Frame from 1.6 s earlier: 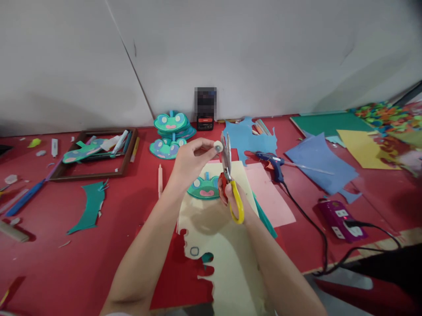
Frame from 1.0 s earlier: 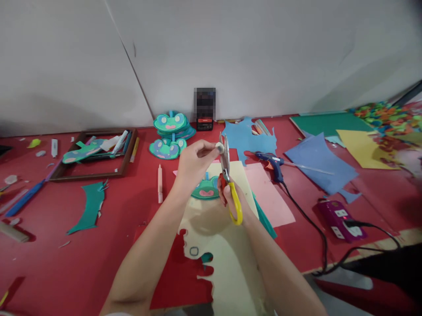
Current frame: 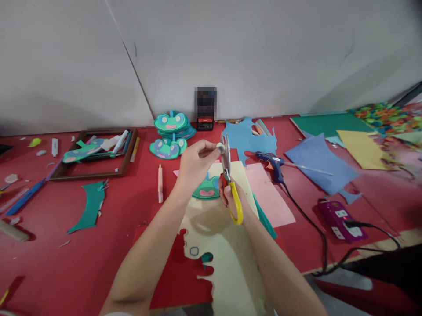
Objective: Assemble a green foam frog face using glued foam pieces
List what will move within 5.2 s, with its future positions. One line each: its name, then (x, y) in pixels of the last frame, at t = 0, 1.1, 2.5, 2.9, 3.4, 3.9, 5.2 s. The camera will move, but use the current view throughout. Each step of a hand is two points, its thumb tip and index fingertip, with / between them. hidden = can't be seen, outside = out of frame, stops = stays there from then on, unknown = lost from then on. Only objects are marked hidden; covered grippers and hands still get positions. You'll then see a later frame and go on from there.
scissors with red and yellow handles: (229, 179) (228, 179) (227, 180) (227, 180) (227, 180) (226, 180) (237, 174)
small cream foam circle: (220, 147) (217, 148) (217, 152) (216, 152) (217, 151) (214, 153) (213, 158)
left hand: (222, 148)/(220, 151) (223, 148)/(217, 151) (219, 154)/(218, 154) (218, 154)/(217, 154) (220, 154)/(219, 153) (218, 153)/(216, 154) (214, 157)/(213, 159)
right hand: (226, 186)/(220, 188) (222, 186)/(222, 191) (225, 187)/(220, 191) (224, 188)/(220, 191) (222, 187)/(221, 190) (220, 188)/(221, 192) (236, 173)/(228, 189)

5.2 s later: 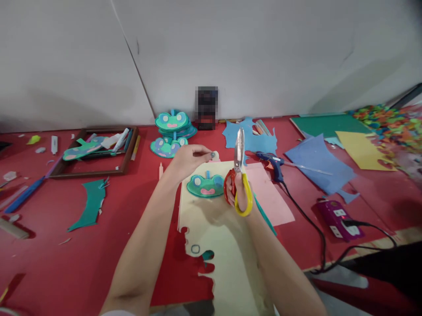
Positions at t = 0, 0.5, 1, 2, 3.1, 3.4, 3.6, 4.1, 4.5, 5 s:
small cream foam circle: (215, 156) (218, 179) (218, 182) stops
small cream foam circle: (197, 181) (197, 181) (197, 181) (197, 181) (197, 181) (197, 181) (199, 181) (213, 157) (213, 151) (211, 149)
left hand: (216, 155)/(215, 158) (220, 178)/(215, 178) (216, 181)/(213, 181) (213, 172)/(213, 172) (194, 178)/(195, 178) (196, 183)/(196, 180) (197, 181)/(197, 180) (214, 160)/(211, 157) (215, 155)/(212, 151) (214, 148)/(211, 149)

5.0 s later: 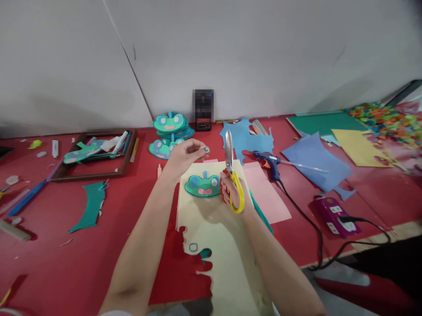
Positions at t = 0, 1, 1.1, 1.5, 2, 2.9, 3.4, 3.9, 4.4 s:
small cream foam circle: (205, 149) (218, 147) stops
left hand: (209, 148)/(206, 149) (222, 147)/(220, 149) (222, 147)/(221, 149) (222, 148)/(220, 151) (222, 149)/(221, 151) (221, 150)/(220, 150) (221, 150)/(217, 151) stops
right hand: (222, 173)/(225, 184) (223, 181)/(218, 185) stops

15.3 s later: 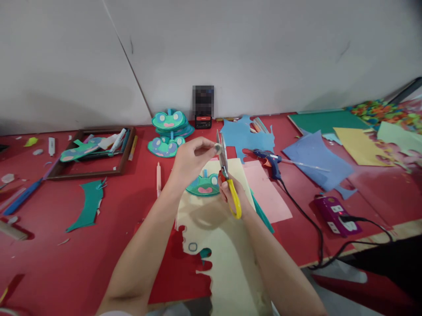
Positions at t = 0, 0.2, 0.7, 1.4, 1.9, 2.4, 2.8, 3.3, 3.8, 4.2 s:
scissors with red and yellow handles: (226, 176) (226, 176) (227, 177) (224, 177) (224, 177) (233, 171) (232, 168) (233, 167) (237, 168) (235, 171)
small cream foam circle: (218, 148) (217, 148) (217, 150) (213, 152) (213, 151) (211, 145) (209, 152) (195, 180) (194, 181) hidden
left hand: (221, 148)/(219, 149) (221, 148)/(219, 149) (219, 149)/(217, 149) (215, 152)/(214, 151) (215, 152)/(213, 151) (211, 144)/(211, 146) (207, 151)/(208, 153) (195, 179)/(192, 179) (203, 157)/(202, 163) (233, 164)/(233, 169)
right hand: (221, 182)/(221, 186) (221, 182)/(222, 187) (224, 182)/(219, 186) (221, 184)/(219, 187) (219, 184)/(221, 189) (231, 172)/(227, 188) (232, 169)/(227, 185) (234, 168)/(227, 185) (239, 163)/(231, 184) (237, 161)/(232, 184)

